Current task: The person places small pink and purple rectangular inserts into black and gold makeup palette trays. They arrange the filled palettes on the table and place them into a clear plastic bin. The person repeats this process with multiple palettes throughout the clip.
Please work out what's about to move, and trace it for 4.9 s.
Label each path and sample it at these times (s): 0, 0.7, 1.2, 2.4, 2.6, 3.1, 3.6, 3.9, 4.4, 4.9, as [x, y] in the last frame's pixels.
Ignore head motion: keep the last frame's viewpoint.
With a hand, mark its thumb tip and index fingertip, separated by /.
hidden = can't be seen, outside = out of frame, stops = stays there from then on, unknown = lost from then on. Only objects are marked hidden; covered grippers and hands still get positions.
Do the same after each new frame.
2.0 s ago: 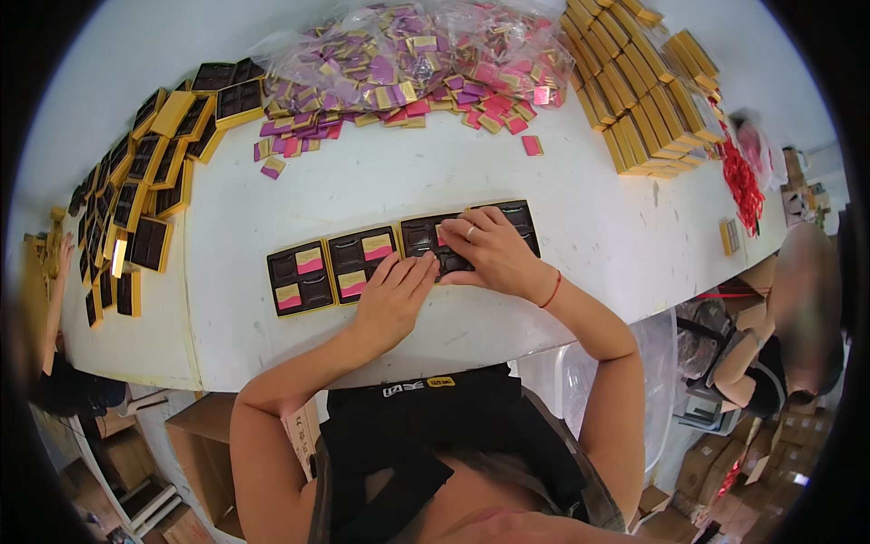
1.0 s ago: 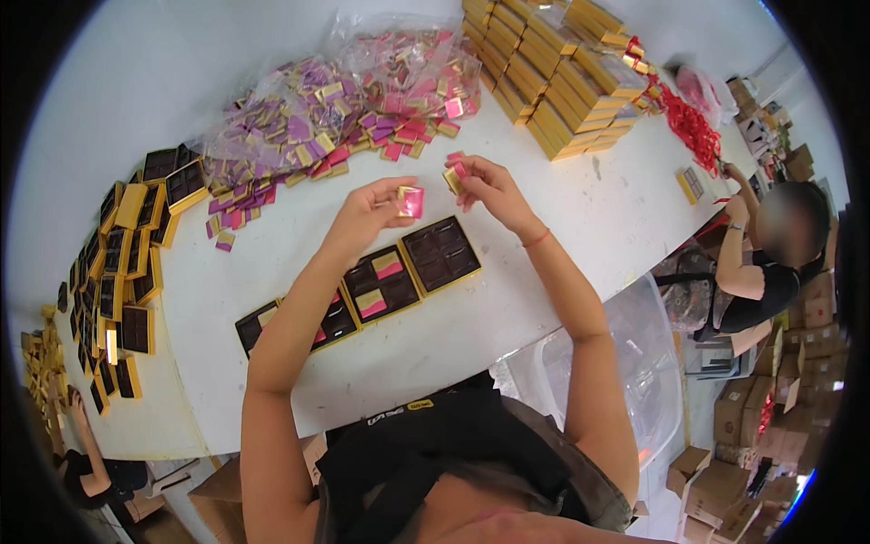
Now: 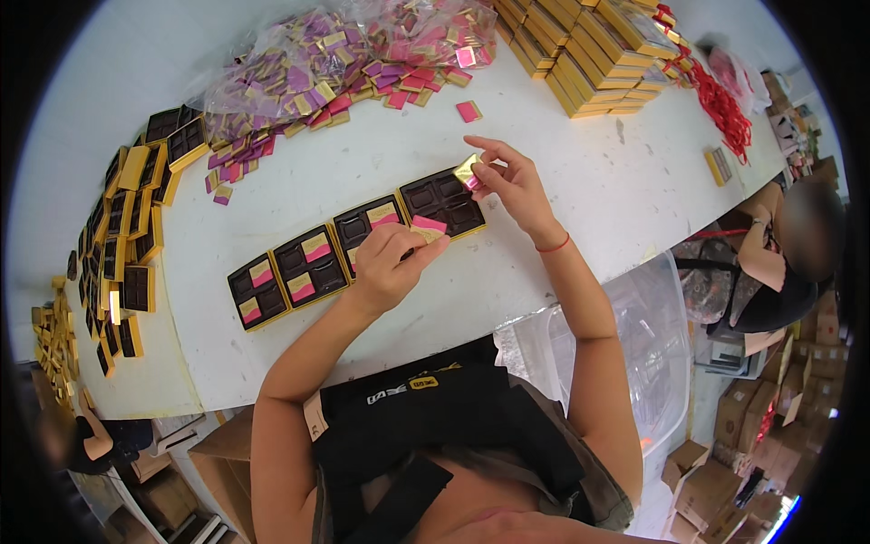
pink and gold insert: [428, 228] [409, 204] [440, 225] stops
pink and gold insert: [470, 173] [451, 189] [450, 189] hidden hidden hidden [456, 192] stops
purple and gold insert: hidden hidden hidden hidden [283, 173] [283, 172] [242, 248] [244, 280] stops
purple and gold insert: hidden hidden hidden hidden [320, 155] [342, 154] [293, 218] [269, 289] [275, 300] [273, 300]
left hand: [429, 248]/[441, 241] [406, 224]/[400, 216] [422, 226]/[422, 221] [300, 186]/[289, 153] [300, 191]/[292, 154] [289, 179]/[291, 168] [243, 247]/[252, 231] [247, 277]/[251, 266] [282, 315]/[250, 272] [282, 199]/[275, 184]
right hand: [476, 166]/[467, 159] [458, 183]/[452, 174] [464, 187]/[453, 174] [302, 157]/[285, 150] [326, 149]/[295, 138] [355, 160]/[347, 139] [306, 216]/[288, 209] [279, 281]/[278, 276] [301, 322]/[286, 293] [313, 200]/[307, 190]

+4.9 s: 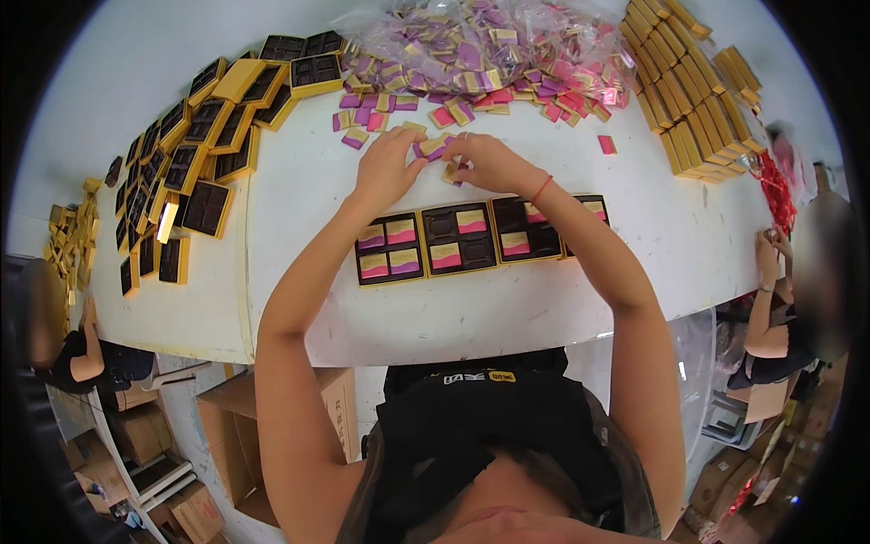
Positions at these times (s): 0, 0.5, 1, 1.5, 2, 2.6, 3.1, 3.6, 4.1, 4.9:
purple and gold insert: [413, 132] [439, 179] [442, 227] stops
purple and gold insert: [454, 171] [467, 181] [476, 225] [473, 255] stops
purple and gold insert: hidden [427, 152] [427, 152] [427, 152] [418, 156] [506, 209] [510, 217] hidden hidden hidden
purple and gold insert: hidden [454, 142] [454, 142] [454, 142] [462, 135] [550, 238] [539, 243] hidden hidden hidden
purple and gold insert: hidden hidden hidden hidden hidden [363, 137] [363, 137] [363, 137] [357, 148] [573, 214]
purple and gold insert: hidden [414, 131] [414, 131] [414, 131] [414, 131] [414, 131] [414, 131] [414, 131] [416, 156] [595, 240]
left hand: [425, 165]/[421, 148] [427, 187]/[422, 178] [444, 257]/[438, 214] [444, 268]/[439, 221] [426, 170]/[418, 147] [514, 209]/[495, 201] [497, 237]/[502, 209] [416, 167]/[410, 148] [352, 158]/[351, 140] [560, 219]/[563, 208]
right hand: [456, 176]/[451, 164] [470, 184]/[466, 166] [481, 233]/[480, 222] [485, 266]/[479, 247] [461, 143]/[458, 130] [552, 240]/[554, 229] [539, 264]/[543, 239] [502, 223]/[499, 196] [420, 152]/[420, 149] [596, 241]/[592, 229]

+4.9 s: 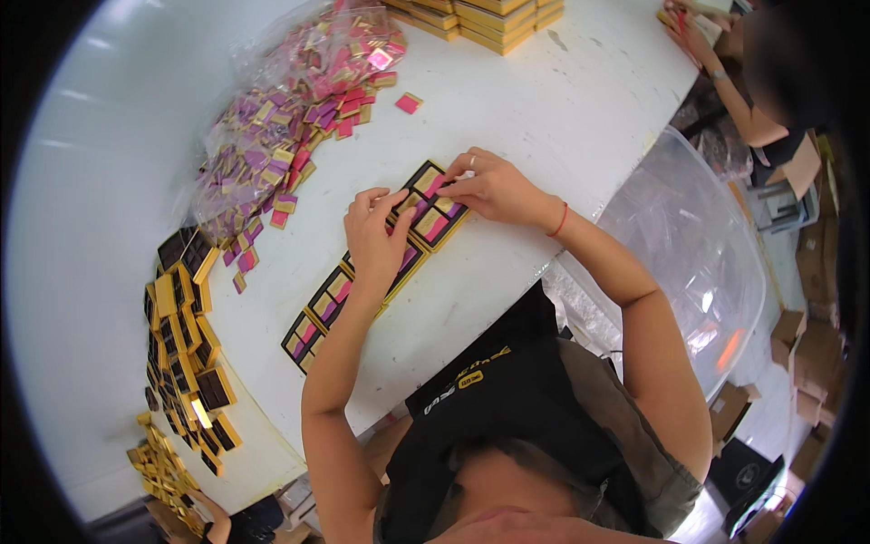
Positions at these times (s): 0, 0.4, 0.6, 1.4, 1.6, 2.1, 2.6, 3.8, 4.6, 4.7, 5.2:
black and gold palette tray: [432, 205] [432, 205] [432, 205] [432, 205] [432, 205] [432, 205] [432, 205] [399, 220] [363, 252] stops
clear plastic lid: hidden hidden hidden hidden hidden [719, 218] [637, 200] [397, 218] [406, 216] [368, 239] [368, 239]
clear plastic lid: hidden hidden hidden hidden hidden [696, 208] [617, 198] [357, 347] [384, 345] [383, 338] [372, 261]
clear plastic lid: hidden hidden hidden hidden hidden hidden [493, 259] [361, 360] [393, 351] [401, 347] [387, 356]
left hand: [411, 211]/[406, 200] [406, 213]/[406, 199] [414, 220]/[411, 203] [513, 286]/[520, 261] [519, 296]/[527, 273] [602, 276]/[595, 245] [480, 268]/[479, 244] [354, 375]/[352, 351] [379, 364]/[384, 340] [390, 352]/[395, 330] [347, 357]/[376, 343]
right hand: [460, 197]/[441, 194] [454, 237]/[444, 200] [484, 238]/[476, 198] [637, 221]/[633, 192] [650, 205]/[650, 183] [701, 235]/[703, 219] [621, 251]/[619, 228] [466, 232]/[404, 181] [480, 231]/[414, 183] [475, 270]/[397, 215] [422, 273]/[338, 238]

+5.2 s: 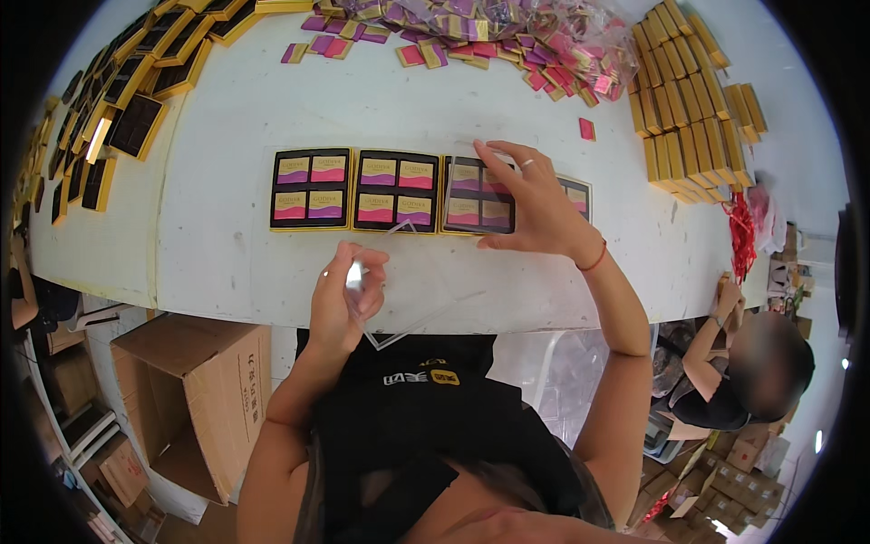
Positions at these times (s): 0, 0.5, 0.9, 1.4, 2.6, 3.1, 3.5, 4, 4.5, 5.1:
black and gold palette tray: [310, 189] [310, 189] [310, 189] [310, 189] [310, 189] [310, 189] [310, 189] [317, 193] [322, 192] [587, 186]
black and gold palette tray: [397, 190] [397, 190] [397, 190] [397, 190] [413, 215] [457, 231] [457, 231] [456, 227] [542, 205] [555, 213]
black and gold palette tray: [480, 194] [475, 192] [473, 191] [479, 194] [575, 195] [575, 195] [575, 195] [575, 195] [575, 195] [554, 223]
black and gold palette tray: [574, 199] [574, 199] [574, 199] [574, 199] [574, 199] [574, 199] [574, 199] [574, 199] [593, 237] [609, 273]
clear plastic lid: [481, 194] [474, 191] [472, 190] [478, 192] [578, 195] [578, 195] [578, 195] [578, 195] [578, 195] hidden
clear plastic lid: [394, 283] [375, 284] [375, 285] [378, 282] [414, 213] [457, 231] [457, 231] [456, 227] [542, 205] hidden
clear plastic lid: hidden hidden hidden hidden hidden [613, 55] [338, 196] [311, 191] [316, 190] [583, 181]
left hand: [335, 241]/[378, 255] [315, 253]/[350, 260] [324, 269]/[352, 264] [344, 277]/[363, 261] [383, 262]/[390, 215] [405, 262]/[403, 213] [342, 246]/[343, 140] [312, 234]/[334, 154] [316, 228]/[328, 143] [581, 168]/[581, 108]
right hand: [483, 244]/[476, 143] [484, 243]/[461, 153] [458, 238]/[460, 150] [482, 237]/[467, 144] [409, 250]/[404, 151] [607, 54]/[610, 52] [381, 201]/[371, 186] [450, 278]/[458, 204] [520, 256]/[545, 185] [604, 227]/[598, 185]

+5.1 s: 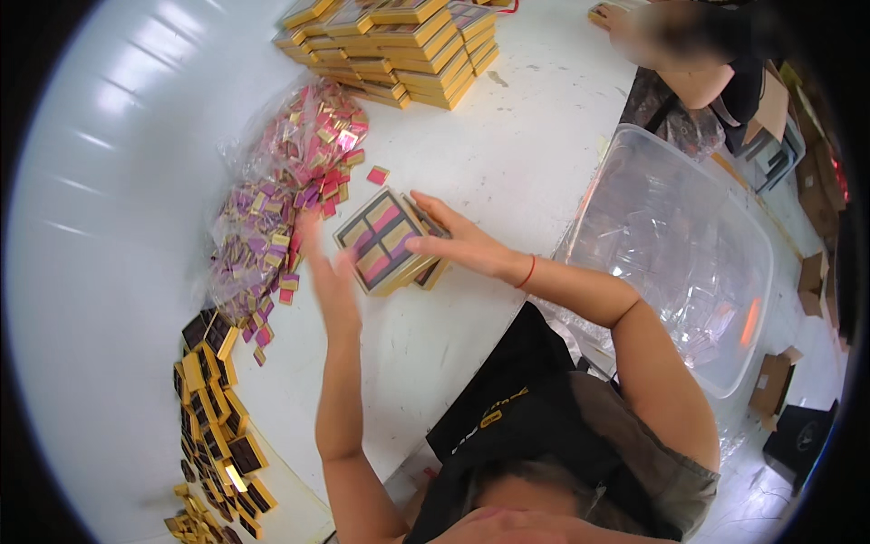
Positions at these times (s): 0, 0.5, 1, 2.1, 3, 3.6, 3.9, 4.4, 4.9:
black and gold palette tray: [379, 241] [502, 130] outside hidden hidden hidden hidden hidden hidden
black and gold palette tray: [394, 276] [498, 166] outside hidden hidden hidden hidden hidden hidden
black and gold palette tray: [419, 265] [499, 180] [467, 7] hidden hidden hidden hidden hidden hidden
black and gold palette tray: [431, 272] [514, 175] [471, 13] hidden hidden hidden hidden hidden hidden
black and gold palette tray: hidden hidden hidden [239, 462] [254, 473] [303, 387] [310, 379] stops
black and gold palette tray: hidden hidden hidden [228, 422] [237, 435] [342, 326] [355, 319] [350, 319] [367, 297]
black and gold palette tray: hidden hidden hidden hidden hidden [214, 417] [216, 411] [310, 389] [322, 389]
clear plastic lid: [378, 239] [496, 136] outside hidden hidden hidden hidden hidden hidden
left hand: [350, 257]/[322, 220] [457, 130]/[484, 128] [490, 8]/[483, 20] [251, 343]/[218, 359] [288, 469]/[273, 467] [381, 362]/[362, 355] [235, 394]/[221, 400] [339, 412]/[332, 409] [332, 412]/[315, 395]
right hand: [412, 242]/[411, 199] [525, 146]/[520, 112] outside [539, 140]/[530, 134] [267, 415]/[257, 413] [402, 323]/[378, 323] [412, 293]/[394, 286] [410, 325]/[371, 283] [427, 319]/[383, 282]

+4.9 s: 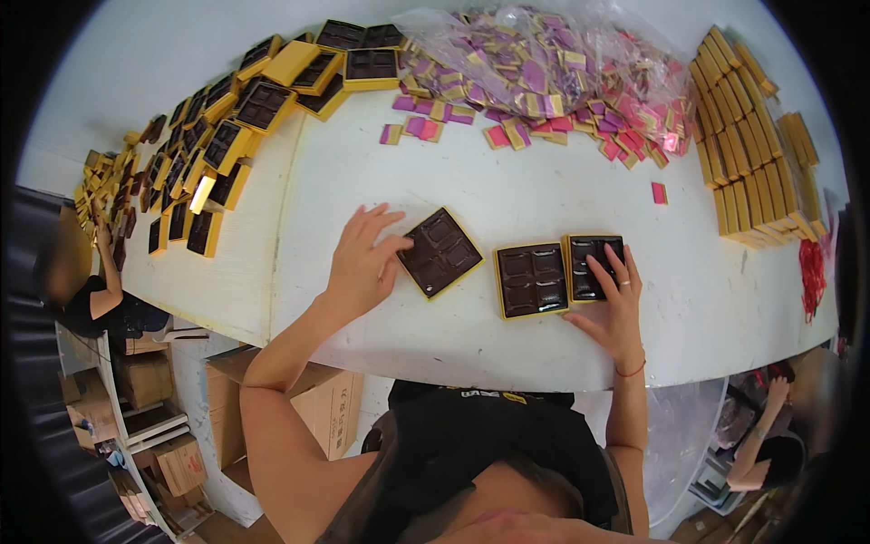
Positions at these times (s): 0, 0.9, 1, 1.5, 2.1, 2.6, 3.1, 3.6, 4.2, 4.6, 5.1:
black and gold palette tray: [531, 279] [531, 279] [531, 279] [526, 285] [530, 285] [566, 273] stops
black and gold palette tray: [595, 268] [585, 282] [586, 282] [595, 272] [597, 285] [620, 290] stops
black and gold palette tray: [439, 252] [438, 279] [438, 279] [438, 279] [445, 281] [499, 263] stops
black and gold palette tray: [264, 105] [265, 98] [267, 102] [293, 109] [380, 272] [426, 256] stops
pink and gold insert: [496, 137] [496, 137] [496, 137] [496, 137] [496, 137] [496, 137] [477, 142] [413, 224] [401, 232] [411, 236] [413, 236]
purple and gold insert: [517, 133] [517, 133] [517, 133] [517, 133] [517, 133] [517, 133] [532, 163] [468, 246] [440, 269] [434, 267] [438, 240]
left hand: [403, 266]/[417, 241] [282, 121]/[274, 107] [285, 123]/[276, 110] [325, 118]/[294, 90] [394, 324]/[386, 244] [456, 244]/[455, 181] [478, 141]/[478, 134] [401, 210]/[404, 203] [404, 226]/[400, 222] [407, 225]/[393, 234] [406, 232]/[402, 224]
right hand: [571, 315]/[594, 261] [597, 301]/[616, 264] [603, 299]/[622, 265] [531, 330]/[529, 254] [545, 328]/[547, 254] [560, 267]/[572, 198] [527, 179]/[528, 151] [475, 237]/[473, 223] [450, 268]/[447, 257] [448, 272]/[445, 266] [448, 239]/[444, 231]

